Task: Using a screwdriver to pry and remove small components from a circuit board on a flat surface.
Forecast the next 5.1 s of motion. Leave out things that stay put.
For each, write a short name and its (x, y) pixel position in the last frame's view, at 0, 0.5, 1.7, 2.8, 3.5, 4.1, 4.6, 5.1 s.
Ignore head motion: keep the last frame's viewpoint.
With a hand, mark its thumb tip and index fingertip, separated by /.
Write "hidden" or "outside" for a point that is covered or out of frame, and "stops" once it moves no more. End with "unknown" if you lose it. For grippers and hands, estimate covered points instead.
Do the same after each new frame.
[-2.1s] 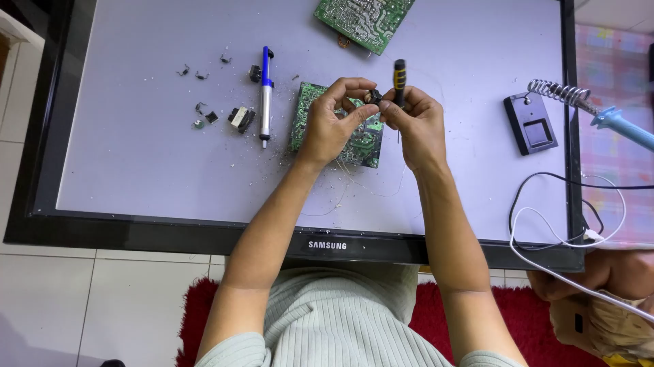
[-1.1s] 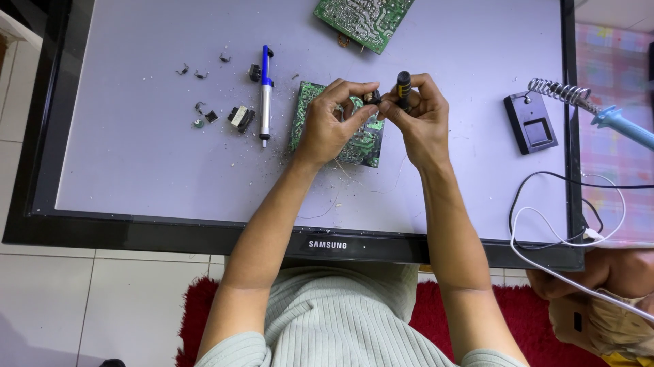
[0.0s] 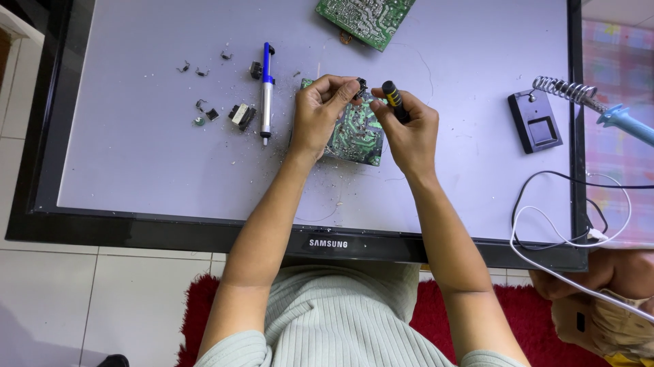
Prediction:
black and yellow screwdriver: (396, 104) (393, 111) (398, 95) (438, 90) (403, 113) (437, 96) (400, 97) (402, 91)
small black copper-wound coil component: (360, 87) (362, 93) (365, 92) (366, 96) (362, 97) (360, 99) (366, 102) (366, 105)
left hand: (356, 82)/(359, 82) (359, 86)/(361, 89) (373, 100)/(364, 81) (370, 106)/(371, 81) (366, 103)/(367, 93) (364, 104)/(369, 90) (369, 110)/(372, 89) (367, 116)/(375, 96)
right hand: (372, 103)/(373, 97) (379, 103)/(379, 100) (375, 100)/(377, 101) (438, 86)/(426, 85) (387, 106)/(385, 99) (430, 96)/(420, 90) (378, 96)/(377, 95) (392, 92)/(384, 98)

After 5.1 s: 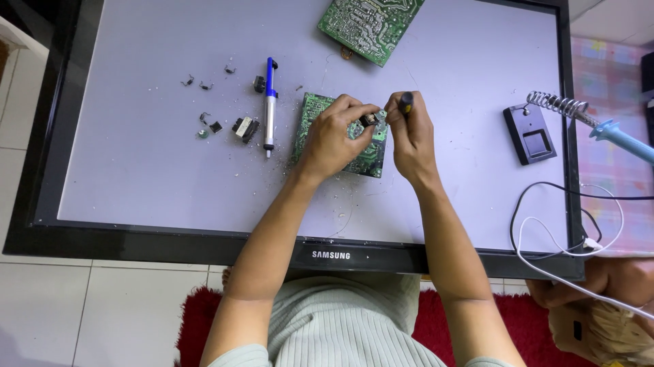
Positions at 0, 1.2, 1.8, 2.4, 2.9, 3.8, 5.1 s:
black and yellow screwdriver: (406, 106) (398, 124) (455, 107) (387, 112) (392, 101) (373, 107) (391, 97)
small black copper-wound coil component: (369, 119) (365, 110) (355, 99) (359, 100) (361, 104) hidden (372, 115)
left hand: (371, 129)/(378, 110) (366, 118)/(375, 98) (354, 107)/(361, 83) (360, 107)/(366, 87) (362, 109)/(366, 92) (366, 109)/(368, 96) (371, 114)/(368, 114)
right hand: (395, 107)/(388, 113) (373, 118)/(373, 114) (441, 92)/(431, 96) (379, 118)/(379, 108) (381, 103)/(386, 102) (373, 109)/(376, 104) (373, 105)/(377, 97)

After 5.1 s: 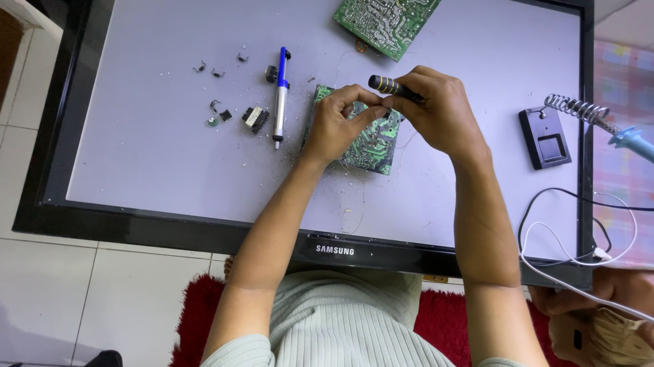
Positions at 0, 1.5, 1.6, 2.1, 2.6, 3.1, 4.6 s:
black and yellow screwdriver: (405, 93) (395, 100) (395, 100) (424, 98) (436, 106) (433, 105) (420, 115)
small black copper-wound coil component: (384, 110) hidden hidden (380, 94) (381, 97) (364, 85) (369, 84)
left hand: (384, 110)/(380, 109) (382, 100)/(372, 96) (380, 98)/(371, 93) (380, 98)/(372, 95) (381, 98)/(374, 95) (362, 89)/(355, 89) (366, 89)/(370, 74)
right hand: (386, 100)/(391, 92) (401, 106)/(399, 99) (400, 104)/(398, 95) (404, 107)/(407, 103) (413, 86)/(397, 116) (418, 94)/(406, 113) (389, 106)/(391, 101)

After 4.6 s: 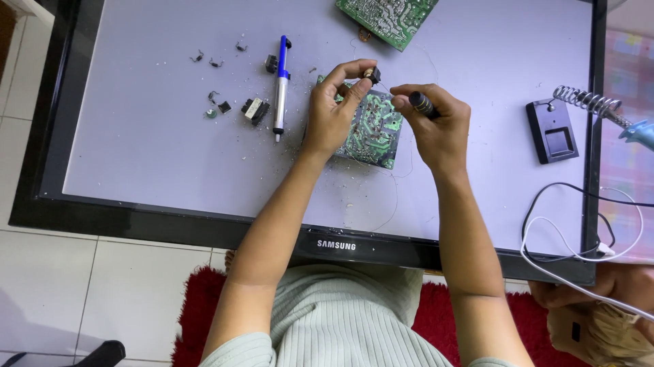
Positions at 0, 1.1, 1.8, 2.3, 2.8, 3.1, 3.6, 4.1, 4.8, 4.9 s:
black and yellow screwdriver: (425, 107) (421, 99) (416, 89) (415, 96) (412, 96) (410, 97) (412, 97) (444, 86) (463, 110) (478, 95)
small black copper-wound coil component: (372, 74) (387, 86) (387, 90) (383, 88) (383, 87) (381, 87) (386, 91) (377, 94) (363, 83) (364, 81)
left hand: (369, 80)/(373, 64) (389, 93)/(390, 72) (389, 99)/(390, 78) (385, 95)/(386, 74) (386, 96)/(386, 74) (384, 96)/(386, 74) (389, 101)/(389, 78) (380, 104)/(380, 81) (366, 92)/(366, 70) (366, 91)/(366, 69)
right hand: (393, 98)/(395, 93) (393, 96)/(392, 101) (391, 99)/(389, 97) (386, 101)/(384, 97) (386, 100)/(387, 96) (383, 104)/(386, 100) (382, 105)/(388, 101) (415, 88)/(420, 88) (431, 99)/(428, 106) (465, 91)/(449, 95)

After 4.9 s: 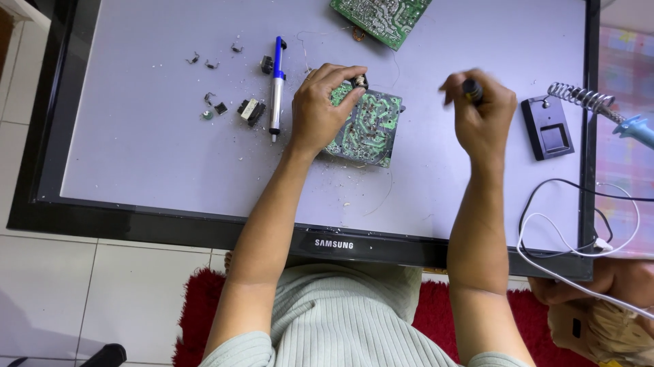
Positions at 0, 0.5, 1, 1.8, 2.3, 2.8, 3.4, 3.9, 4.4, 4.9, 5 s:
black and yellow screwdriver: (473, 93) (413, 116) (424, 120) (414, 122) (405, 120) (411, 114) (419, 113) (415, 119) (421, 109) (416, 105) (424, 95)
small black copper-wound coil component: (360, 81) (368, 80) (375, 91) (381, 99) (381, 103) (383, 104) (386, 105) (387, 107) (395, 116) stops
left hand: (362, 91)/(362, 68) (371, 90)/(372, 67) (376, 97)/(383, 78) (388, 104)/(394, 87) (385, 106)/(393, 89) (389, 112)/(395, 99) (388, 114)/(385, 98) (390, 112)/(390, 103) (395, 120)/(390, 110) (398, 121)/(391, 119) (396, 120)/(391, 120)
right hand: (461, 88)/(445, 93) (390, 101)/(391, 74) (390, 97)/(394, 93) (387, 98)/(394, 98) (388, 98)/(393, 102) (391, 95)/(394, 99) (392, 97)/(395, 104) (392, 101)/(399, 107) (396, 103)/(397, 105) (387, 104)/(397, 106) (392, 98)/(401, 104)

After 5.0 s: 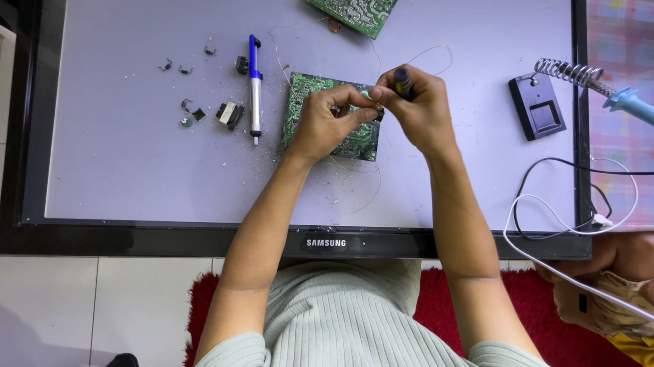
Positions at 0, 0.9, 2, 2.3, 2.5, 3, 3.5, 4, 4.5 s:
black and yellow screwdriver: (403, 85) (419, 68) (418, 87) (432, 70) (430, 70) (438, 80) (380, 115) (404, 94) (417, 80)
small black copper-wound coil component: (377, 113) (358, 86) (361, 91) (370, 101) (374, 110) (347, 81) (353, 80) (345, 72) (363, 82)
left hand: (377, 113)/(371, 113) (350, 82)/(334, 94) (351, 86)/(346, 89) (365, 96)/(357, 100) (371, 103)/(363, 108) (340, 77)/(334, 86) (348, 75)/(340, 84) (338, 69)/(334, 80) (363, 89)/(351, 61)
right hand: (371, 90)/(381, 95) (430, 53)/(417, 58) (403, 82)/(403, 82) (432, 55)/(428, 67) (425, 56)/(425, 69) (433, 70)/(429, 80) (358, 98)/(366, 87) (371, 87)/(385, 70) (392, 69)/(407, 60)

